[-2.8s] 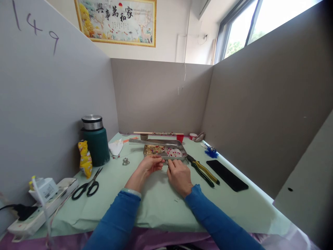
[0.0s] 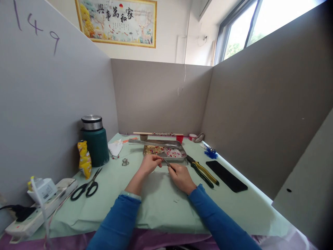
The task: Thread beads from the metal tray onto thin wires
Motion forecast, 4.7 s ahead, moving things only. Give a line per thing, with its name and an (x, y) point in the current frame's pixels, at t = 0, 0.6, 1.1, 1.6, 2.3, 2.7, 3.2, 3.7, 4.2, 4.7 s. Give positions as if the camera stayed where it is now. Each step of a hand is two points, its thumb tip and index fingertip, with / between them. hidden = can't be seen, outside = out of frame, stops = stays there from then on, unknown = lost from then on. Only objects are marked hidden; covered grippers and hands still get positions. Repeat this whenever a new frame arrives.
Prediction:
small black-handled pliers: (170, 166) (169, 170) (174, 176) stops
thin beaded wire: (162, 159) (161, 161) (167, 161) (165, 161) (171, 160) (174, 157) (172, 160) (170, 160) stops
left hand: (163, 160)/(163, 161) (161, 159)/(161, 162) (165, 161)/(164, 163) (160, 157)/(161, 163) (149, 170)/(151, 171) (155, 155)/(159, 152) (169, 163)/(169, 161) (168, 162)/(166, 161) (170, 164)/(169, 163) (169, 165)/(168, 163)
right hand: (170, 168)/(168, 171) (170, 170)/(168, 170) (173, 164)/(171, 161) (173, 164)/(170, 166) (175, 162)/(173, 162) (177, 159)/(176, 160) (176, 159)/(177, 158) (173, 160)/(174, 161) (172, 162)/(171, 163) (172, 162)/(171, 164)

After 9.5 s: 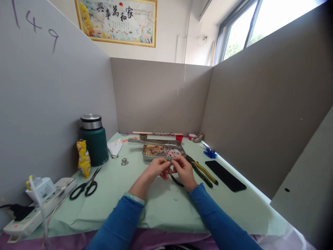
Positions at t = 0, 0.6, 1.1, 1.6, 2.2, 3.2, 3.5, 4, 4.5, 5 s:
left hand: (173, 162)/(169, 166) (170, 161)/(168, 164) (169, 162)/(166, 165) (172, 164)/(168, 165) (172, 166)/(167, 164) (168, 169)/(169, 166) (169, 170)/(168, 167) (169, 171)/(169, 168) (169, 170)/(170, 165) (171, 168)/(170, 165)

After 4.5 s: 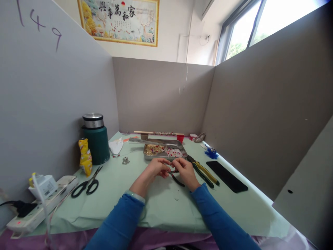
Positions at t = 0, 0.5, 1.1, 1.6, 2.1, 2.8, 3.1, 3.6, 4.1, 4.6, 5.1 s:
small black-handled pliers: (174, 175) (174, 175) (174, 175) (174, 175) (174, 175) (174, 175) (174, 175) (174, 175) (174, 175) (177, 172) (176, 168)
thin beaded wire: (172, 163) (174, 164) (172, 162) (169, 166) (169, 167) (171, 164) (173, 168) (170, 164) (171, 160) (164, 156) (165, 160)
left hand: (170, 170)/(170, 165) (172, 167)/(171, 164) (173, 164)/(171, 166) (170, 162)/(168, 165) (171, 162)/(168, 164) (177, 171)/(176, 175) (177, 176)/(173, 180) (170, 160)/(168, 163) (163, 156)/(164, 158) stops
right hand: (173, 161)/(173, 166) (177, 158)/(175, 163) (176, 159)/(174, 162) (172, 167)/(171, 169) (170, 168)/(171, 172) (173, 163)/(173, 167) (173, 165)/(175, 168) (174, 160)/(173, 167) (174, 161)/(174, 167) (177, 174)/(177, 172) (176, 166)/(172, 164)

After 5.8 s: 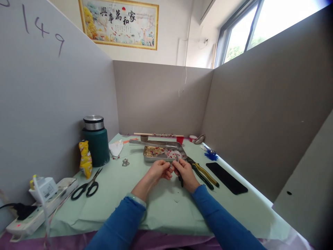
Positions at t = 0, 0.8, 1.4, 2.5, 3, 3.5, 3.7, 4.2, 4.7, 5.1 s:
small black-handled pliers: (179, 172) (181, 173) (177, 174) (165, 165) (165, 166) (164, 182) (168, 180) (168, 159) stops
thin beaded wire: (171, 163) (172, 161) (168, 162) (162, 159) (161, 157) (158, 152) stops
left hand: (173, 162)/(170, 168) (173, 166)/(172, 168) (165, 162)/(166, 164) (161, 159)/(161, 159) (162, 158)/(160, 159) (159, 153)/(158, 154) stops
right hand: (174, 161)/(174, 166) (175, 161)/(176, 166) (172, 162)/(170, 168) (168, 164)/(169, 176) (168, 169)/(165, 171) (168, 188)/(167, 180) (173, 180)/(170, 182) (171, 161)/(168, 159) stops

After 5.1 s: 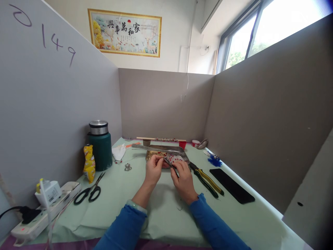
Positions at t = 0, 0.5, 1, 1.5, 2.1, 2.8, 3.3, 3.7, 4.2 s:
left hand: (164, 158)/(163, 159) (164, 159)/(163, 159) (165, 158)/(163, 159) (165, 158)/(163, 160) (165, 159)/(163, 160) (164, 161)/(164, 163) stops

